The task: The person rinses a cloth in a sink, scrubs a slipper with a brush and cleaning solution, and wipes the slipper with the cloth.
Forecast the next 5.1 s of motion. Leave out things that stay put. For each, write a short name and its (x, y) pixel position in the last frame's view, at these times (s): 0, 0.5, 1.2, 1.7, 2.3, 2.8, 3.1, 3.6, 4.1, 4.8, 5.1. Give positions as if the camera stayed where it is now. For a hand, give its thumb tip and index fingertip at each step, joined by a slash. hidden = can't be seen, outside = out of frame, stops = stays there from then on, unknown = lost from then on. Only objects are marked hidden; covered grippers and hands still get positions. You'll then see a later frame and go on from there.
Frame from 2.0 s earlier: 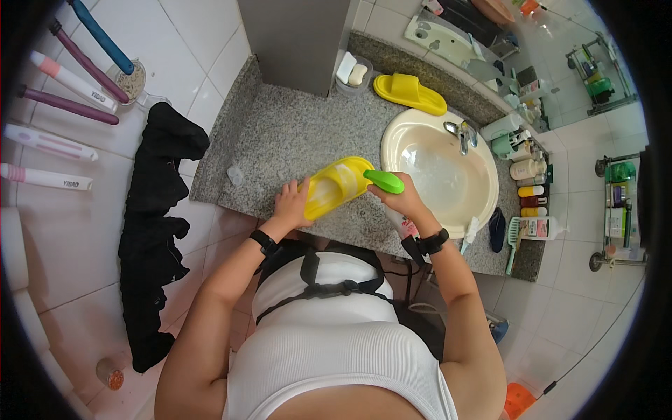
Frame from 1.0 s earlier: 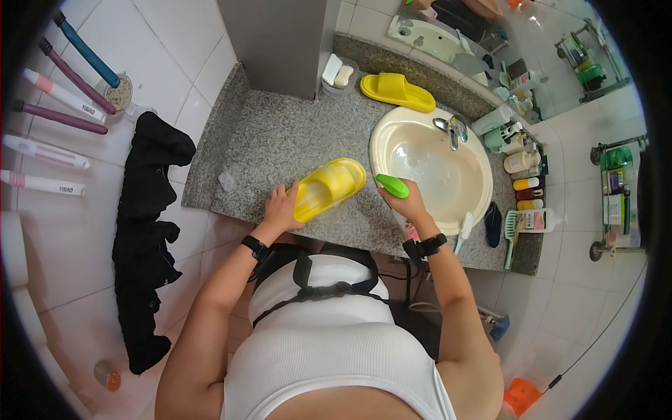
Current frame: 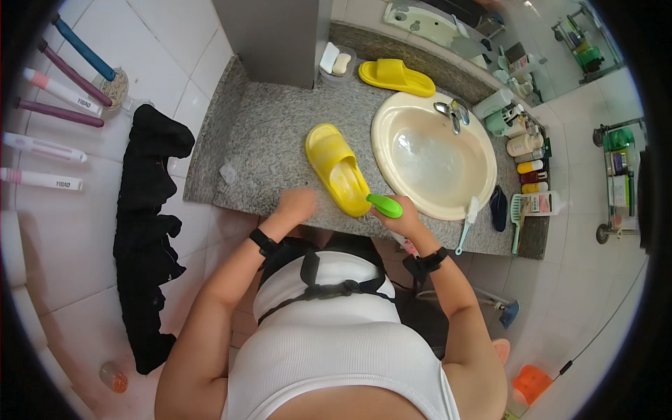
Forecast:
yellow slipper: (338, 169) (338, 169) (338, 169) (338, 169) (338, 171) (310, 170) (302, 178) (306, 172) (309, 170) stops
spray bottle with green trigger: (395, 225) (401, 231) (389, 191) (390, 229) (414, 226) (414, 205) (399, 199) (376, 187) (372, 195) (373, 207) (369, 212)
left hand: (319, 207)/(312, 195) (282, 192)/(277, 180) (290, 200)/(287, 188) (301, 176)/(296, 161) (332, 162)/(315, 139) (296, 153)/(298, 152) (285, 177)/(281, 174) (297, 187)/(293, 177) (300, 185)/(293, 177) (302, 176)/(296, 172) (302, 170)/(300, 171)
right hand: (373, 209)/(375, 202) (381, 216)/(383, 210) (366, 174)/(371, 169) (369, 214)/(371, 207) (398, 205)/(402, 200) (398, 186)/(401, 178) (377, 187)/(379, 176) (353, 170)/(358, 164) (350, 177)/(354, 171) (352, 191)/(355, 185) (349, 201)/(354, 197)

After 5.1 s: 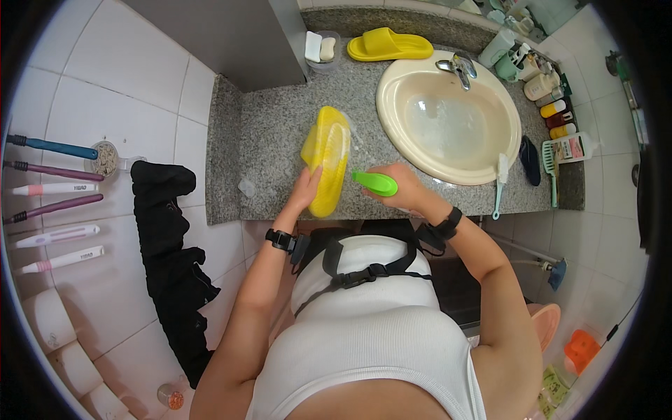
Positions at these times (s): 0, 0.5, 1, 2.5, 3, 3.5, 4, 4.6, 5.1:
yellow slipper: (329, 160) (327, 158) (329, 158) (343, 166) (345, 164) (341, 165) (347, 165) (339, 172) (335, 175)
spray bottle with green trigger: (391, 195) (404, 170) (397, 165) (416, 182) (426, 182) (394, 183) (425, 177) (392, 71) (357, 64)
left hand: (318, 166)/(318, 166) (325, 169)/(323, 163) (331, 190)/(320, 174) (316, 196)/(308, 170) (320, 192)/(299, 156) (320, 193)/(296, 156) (321, 194)/(299, 159) (312, 206)/(292, 177) (308, 208)/(292, 178)
right hand: (367, 189)/(372, 183) (380, 159)/(382, 150) (370, 152)/(374, 145) (392, 172)/(394, 165) (399, 171)/(399, 162) (367, 174)/(372, 167) (400, 161)/(401, 152) (380, 61)/(387, 41) (389, 76)/(412, 52)

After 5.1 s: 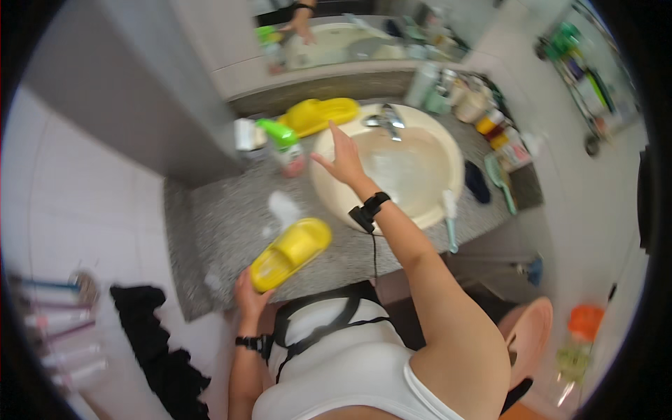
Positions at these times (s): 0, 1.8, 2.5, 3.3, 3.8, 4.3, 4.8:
dark navy cloth: (477, 182) (235, 250) (234, 191) (237, 185) stops
left hand: (273, 288)/(252, 265) (206, 252)/(193, 240) (240, 216)/(226, 202) (249, 195)/(239, 181) (258, 202)/(257, 194) (254, 146)/(246, 136) (254, 142)/(244, 136)
right hand: (320, 152)/(337, 121) (270, 237)/(261, 214) (297, 231)/(284, 210) (346, 237)/(339, 213) (389, 245)/(387, 218) (423, 236)/(420, 213) (434, 216)/(431, 196)

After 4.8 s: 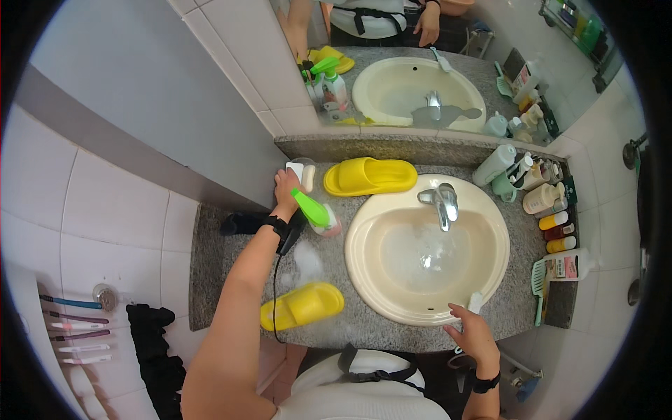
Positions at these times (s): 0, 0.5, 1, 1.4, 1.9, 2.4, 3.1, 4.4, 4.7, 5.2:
white rectangular soap bar: (294, 171) (302, 176) (270, 212) (275, 296) (292, 311) (352, 293) (376, 269) stops
light blue scrub brush: (475, 304) (475, 304) (475, 304) (467, 307) (449, 254) (434, 268) (399, 293) (386, 299) (385, 299) (389, 276)
left hand: (301, 182)/(292, 172) (305, 184)/(298, 181) (268, 211)/(266, 207) (277, 298)/(271, 266) (270, 284)/(295, 270) (341, 264)/(365, 262) (370, 244)/(385, 247) (361, 247)/(375, 249) (361, 248)/(376, 250) (366, 245)/(378, 245)
right hand: (446, 327)/(454, 304) (442, 320)/(447, 297) (469, 328)/(483, 321) (462, 322)/(467, 314) (448, 269)/(451, 256) (445, 284)/(440, 269) (416, 318)/(409, 294) (402, 316)/(396, 291) (399, 317)/(393, 292) (402, 303)/(397, 278)

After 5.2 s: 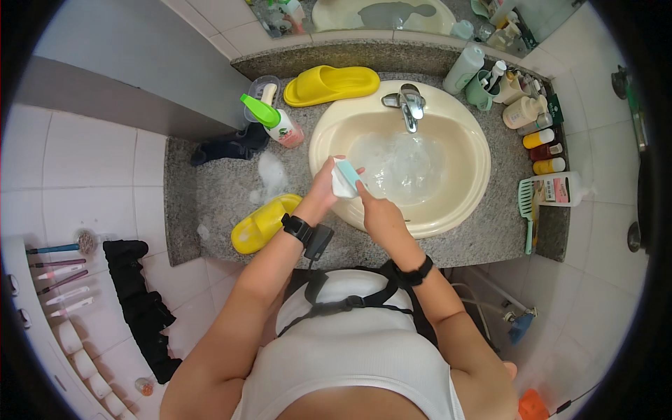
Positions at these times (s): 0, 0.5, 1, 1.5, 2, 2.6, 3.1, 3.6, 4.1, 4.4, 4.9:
yellow slipper: (264, 224) (264, 224) (264, 224) (264, 224) (264, 224) (264, 224) (264, 224) (254, 234) (254, 235) (252, 239) (252, 240)
white rectangular soap bar: (342, 180) (344, 178) (340, 181) (260, 186) (244, 122) (256, 100) stops
light blue scrub brush: (351, 176) (351, 181) (346, 182) (397, 198) (401, 211) (400, 167) (396, 149) (297, 215) (289, 224) (289, 216) (292, 218)
left hand: (331, 152)/(344, 153) (331, 149)/(348, 151) (326, 153)/(344, 155) (262, 175)/(266, 162) (244, 122)/(250, 113) (242, 189)/(243, 182) (264, 233)/(260, 225) (269, 207)/(282, 199) stops
right hand: (371, 210)/(363, 182) (369, 219)/(361, 187) (367, 217)/(358, 188) (403, 201)/(390, 198) (406, 220)/(397, 216) (403, 182)/(404, 170) (404, 176)/(401, 155) (327, 233)/(309, 213) (320, 242)/(300, 221) stops

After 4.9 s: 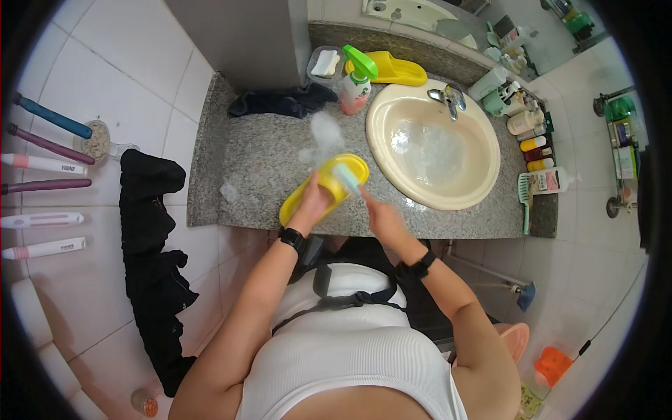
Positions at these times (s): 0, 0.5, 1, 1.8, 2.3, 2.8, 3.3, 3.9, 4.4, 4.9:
light blue scrub brush: (348, 180) (346, 180) (345, 177) (346, 172) (357, 183) (361, 192) (348, 170) (356, 179) (369, 190) (343, 181)
left hand: (315, 166)/(330, 166) (313, 167)/(331, 165) (312, 166)/(329, 166) (344, 197)/(339, 183) (343, 199)/(338, 183) (344, 198)/(336, 181) (343, 198)/(336, 182) (342, 199)/(336, 182) (343, 199)/(336, 181) (305, 173)/(318, 176)
right hand: (370, 208)/(359, 185) (365, 210)/(355, 187) (365, 203)/(356, 184) (366, 197)/(354, 180) (369, 208)/(360, 185) (373, 218)/(364, 192) (365, 202)/(357, 176) (368, 203)/(362, 182) (382, 209)/(376, 189) (361, 209)/(350, 185)

